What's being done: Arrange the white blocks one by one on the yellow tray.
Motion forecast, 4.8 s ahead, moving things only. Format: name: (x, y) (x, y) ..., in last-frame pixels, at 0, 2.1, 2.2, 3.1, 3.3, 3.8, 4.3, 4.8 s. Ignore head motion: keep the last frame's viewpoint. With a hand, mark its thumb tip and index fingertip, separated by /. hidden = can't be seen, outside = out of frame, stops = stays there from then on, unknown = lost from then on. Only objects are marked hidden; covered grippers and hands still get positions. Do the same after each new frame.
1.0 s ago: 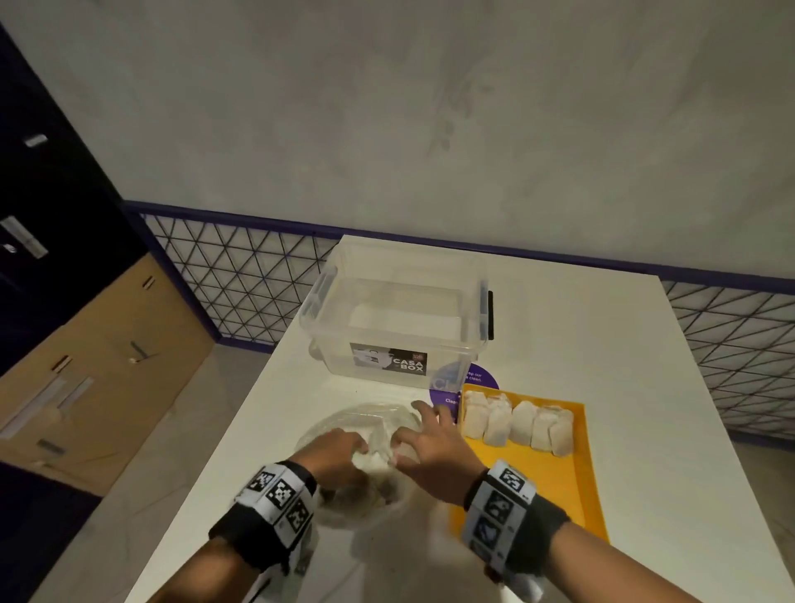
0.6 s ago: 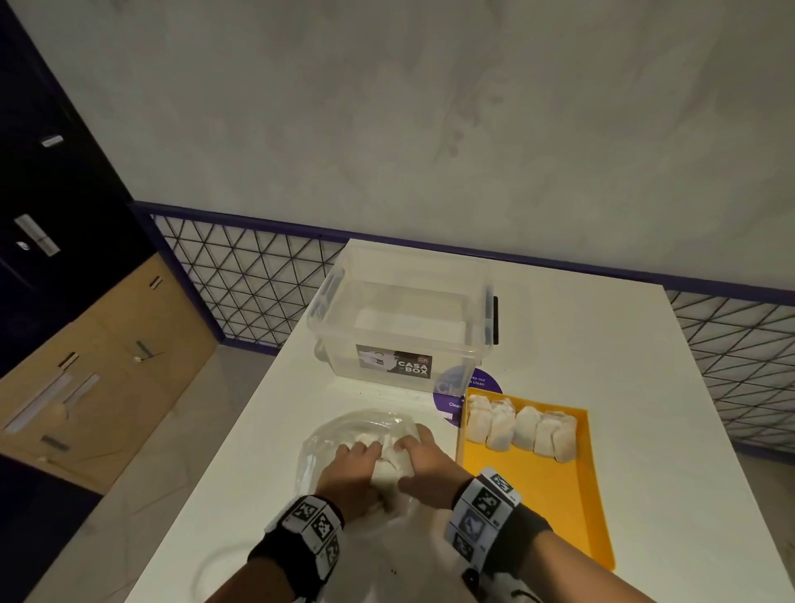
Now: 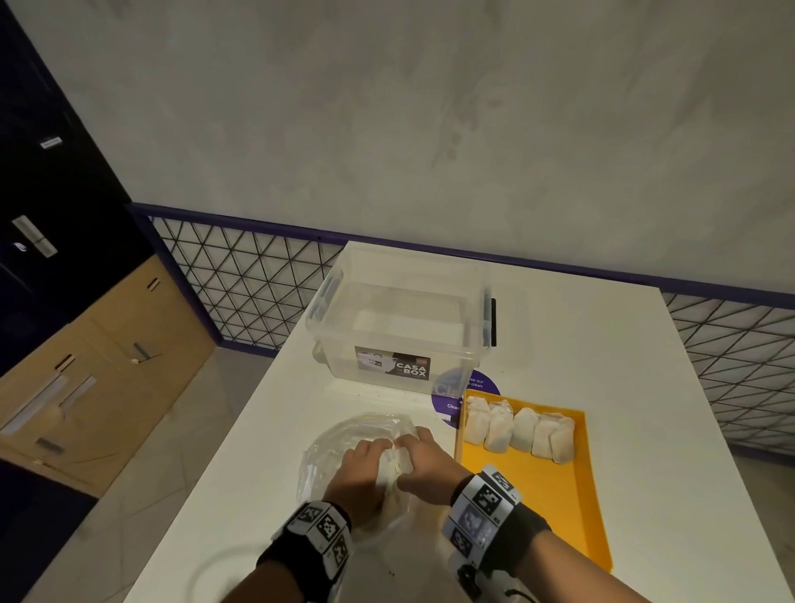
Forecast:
handful of white blocks: (393, 468) (351, 454) (350, 453) (336, 460) (331, 453) (325, 451) (322, 448) (349, 443)
white block: hidden hidden hidden (406, 429) (397, 446) (383, 456) (383, 442) (379, 443)
left hand: (385, 475)/(387, 441) (359, 447)/(376, 438) (359, 449)/(373, 436) (349, 448)/(334, 430) (345, 446)/(348, 427) (341, 460)/(346, 426) (339, 445)/(343, 418) (373, 439)/(363, 421)
right hand: (397, 477)/(393, 438) (374, 460)/(378, 448) (376, 455)/(380, 445) (406, 421)/(416, 439) (396, 443)/(411, 456) (383, 457)/(392, 461) (385, 436)/(381, 439) (375, 430)/(373, 429)

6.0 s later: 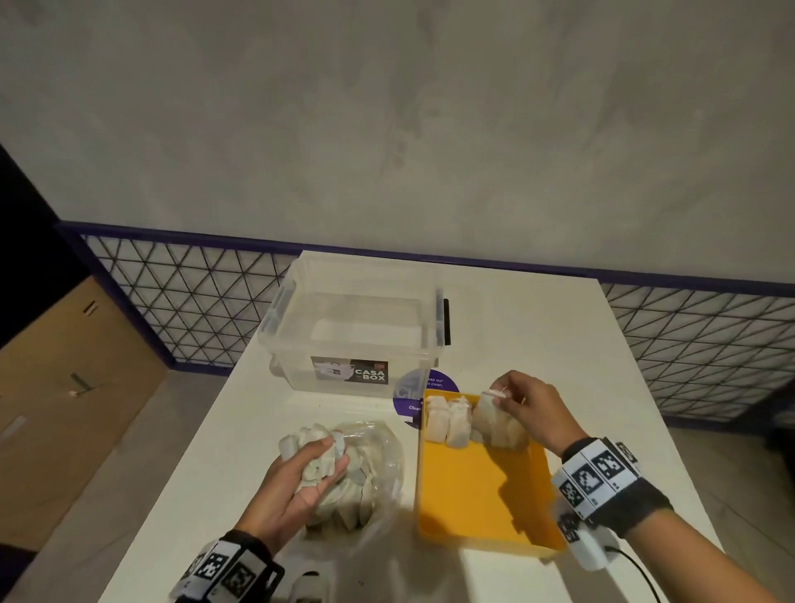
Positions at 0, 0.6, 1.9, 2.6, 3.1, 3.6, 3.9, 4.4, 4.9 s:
handful of white blocks: (313, 456) (317, 457) (323, 456) (315, 455) (286, 466) (304, 466) (298, 459) (299, 465) (296, 456)
white block: (489, 413) (476, 439) stops
white block: hidden hidden hidden hidden (346, 472) (343, 462) (325, 470) (330, 448) (344, 448)
left hand: (331, 439)/(338, 430) (335, 446)/(345, 441) (341, 435)/(356, 428) (331, 434)/(350, 428) (310, 451)/(316, 450) (338, 461)/(343, 453) (335, 453)/(323, 459) (317, 442)/(342, 434) (328, 453)/(331, 441)
right hand: (496, 400)/(492, 395) (484, 415)/(480, 416) (363, 440)/(350, 440) (343, 446)/(340, 447) (357, 452)/(355, 456) (355, 440)/(350, 439) (343, 452)/(341, 442) (355, 441)/(358, 435) (359, 447)/(355, 416)

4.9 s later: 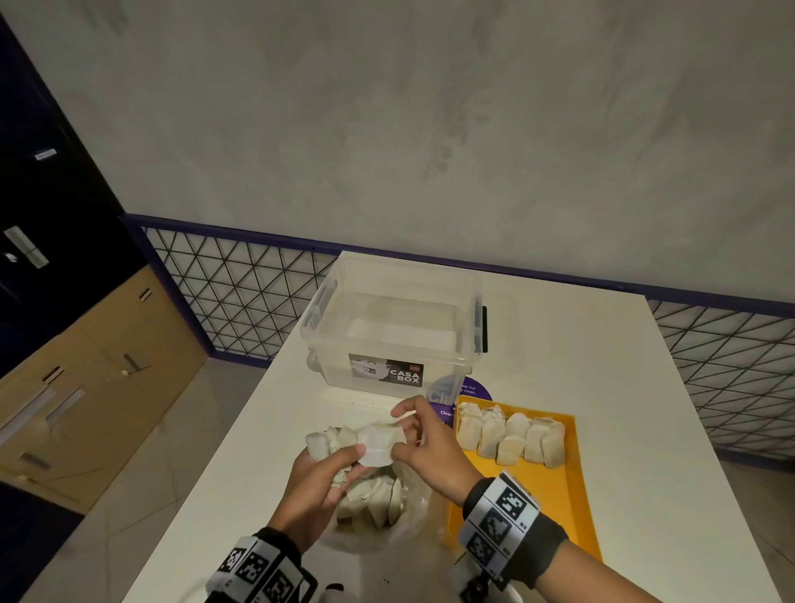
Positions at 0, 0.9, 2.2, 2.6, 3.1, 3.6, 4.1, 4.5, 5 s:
handful of white blocks: (332, 449) (332, 446) (338, 451) (351, 451) (367, 458) (367, 456) (354, 457) (346, 457) (344, 463)
white block: (379, 445) (373, 449) (490, 430) (541, 451) (539, 449) (540, 455) (543, 465) stops
white block: hidden hidden hidden hidden hidden hidden (377, 439) (384, 432) (436, 417)
left hand: (363, 449)/(365, 438) (365, 449)/(359, 440) (361, 444)/(363, 442) (376, 446)/(378, 442) (393, 460)/(394, 443) (389, 451)/(394, 442) (366, 431)/(385, 431) (371, 441)/(370, 434) (368, 450)/(366, 437)
right hand: (393, 446)/(391, 415) (368, 432)/(370, 423) (494, 411)/(486, 406) (544, 438)/(536, 436) (539, 421)/(535, 411) (448, 417)/(439, 405) (380, 442)/(380, 438) (394, 424)/(394, 412) (440, 406)/(431, 399)

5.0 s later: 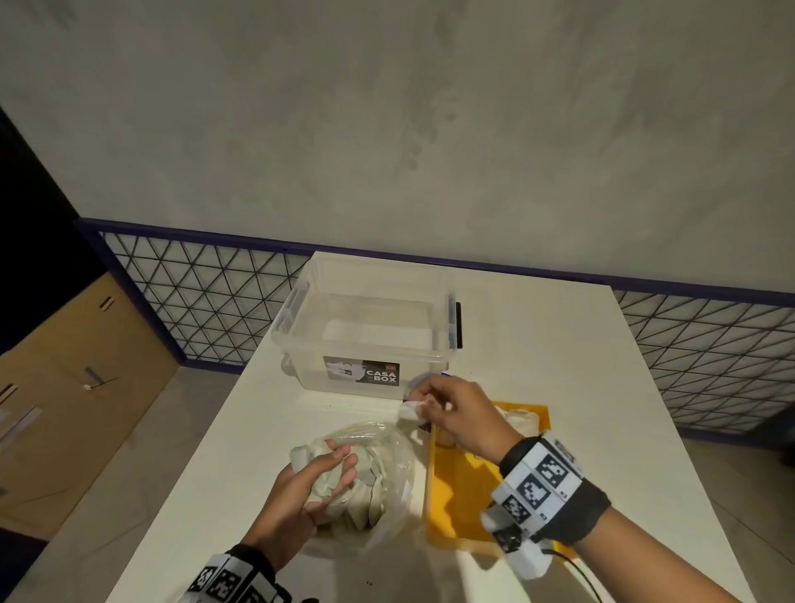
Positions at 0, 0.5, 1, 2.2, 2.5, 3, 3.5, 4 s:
white block: (411, 416) (534, 456) (533, 464) (531, 445) stops
white block: hidden hidden hidden (341, 448) (345, 449) (396, 416) (448, 444) (445, 440)
left hand: (345, 453)/(344, 440) (344, 452)/(347, 443) (342, 455)/(346, 446) (342, 463)/(355, 459) (344, 465)/(354, 457) (332, 477)/(336, 455) (341, 474)/(340, 484) (346, 477)/(347, 467)
right hand: (416, 405)/(407, 398) (537, 442)/(533, 438) (537, 439)/(529, 435) (354, 440)/(346, 439) (346, 442)/(348, 438) (406, 412)/(402, 404) (453, 430)/(448, 421) (446, 417)/(445, 403)

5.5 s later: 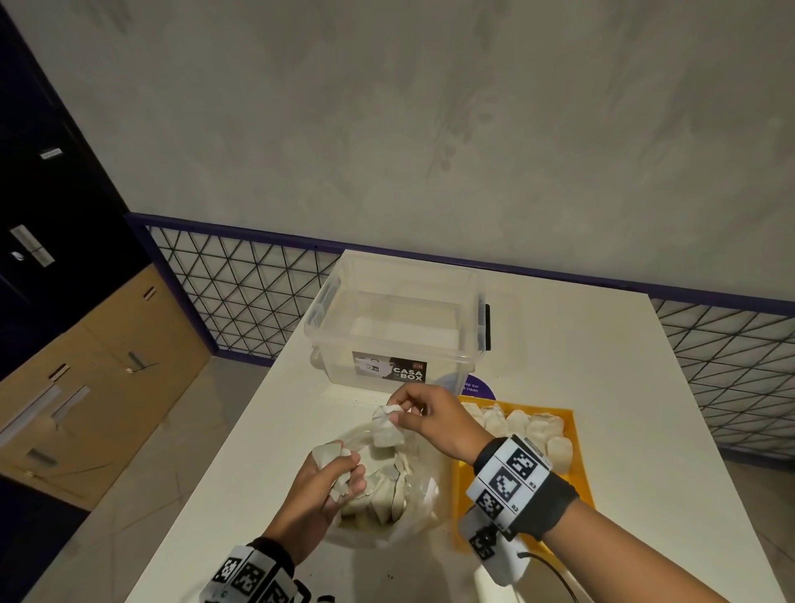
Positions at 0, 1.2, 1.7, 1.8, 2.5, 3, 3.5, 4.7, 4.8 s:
handful of white blocks: (333, 468) (346, 471) (356, 467) (359, 467) (355, 472) (357, 478) (358, 476) (369, 468) (363, 469)
white block: (386, 428) (489, 446) stops
white block: hidden hidden hidden hidden (373, 450) (375, 437) (412, 428) (501, 455) (507, 457)
left hand: (360, 456)/(355, 441) (362, 461)/(366, 456) (359, 462)/(370, 455) (364, 462)/(371, 450) (363, 447)/(370, 433) (374, 452)/(380, 446) (372, 473)/(376, 451) (385, 464)/(379, 445) (383, 462)/(381, 442)
right hand: (388, 415)/(389, 407) (498, 425)/(500, 411) (495, 427)/(499, 410) (481, 414)/(482, 396) (381, 439)/(387, 425) (381, 421)/(380, 432) (424, 415)/(416, 409) (427, 433)/(427, 430) (388, 455)/(398, 451)

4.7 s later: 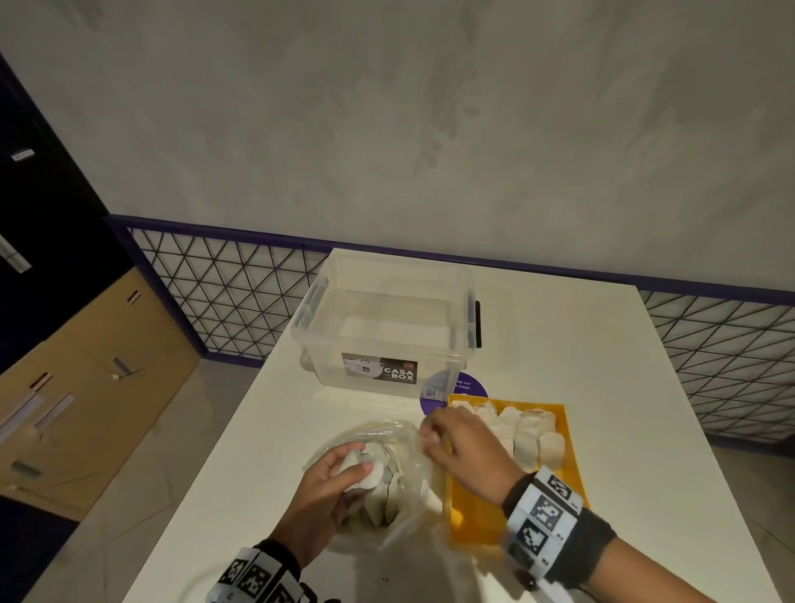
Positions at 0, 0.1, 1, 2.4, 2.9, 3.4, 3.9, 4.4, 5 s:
white block: (524, 484) (524, 484) (524, 484) (524, 479) (524, 462) stops
white block: hidden (370, 464) (487, 444) hidden hidden hidden hidden hidden hidden
left hand: (377, 467)/(370, 447) (374, 465)/(372, 444) (363, 462)/(360, 447) (366, 462)/(366, 448) (373, 463)/(364, 448) (363, 468)/(371, 446) (363, 472)/(371, 446) (366, 473)/(371, 450) (363, 480)/(374, 448)
right hand: (418, 434)/(418, 431) (379, 459)/(389, 454) (493, 430)/(491, 429) (528, 444)/(524, 447) (521, 437)/(517, 414) (521, 446)/(518, 418) (525, 437)/(522, 437) (523, 431)/(526, 410) (524, 429)/(518, 417)

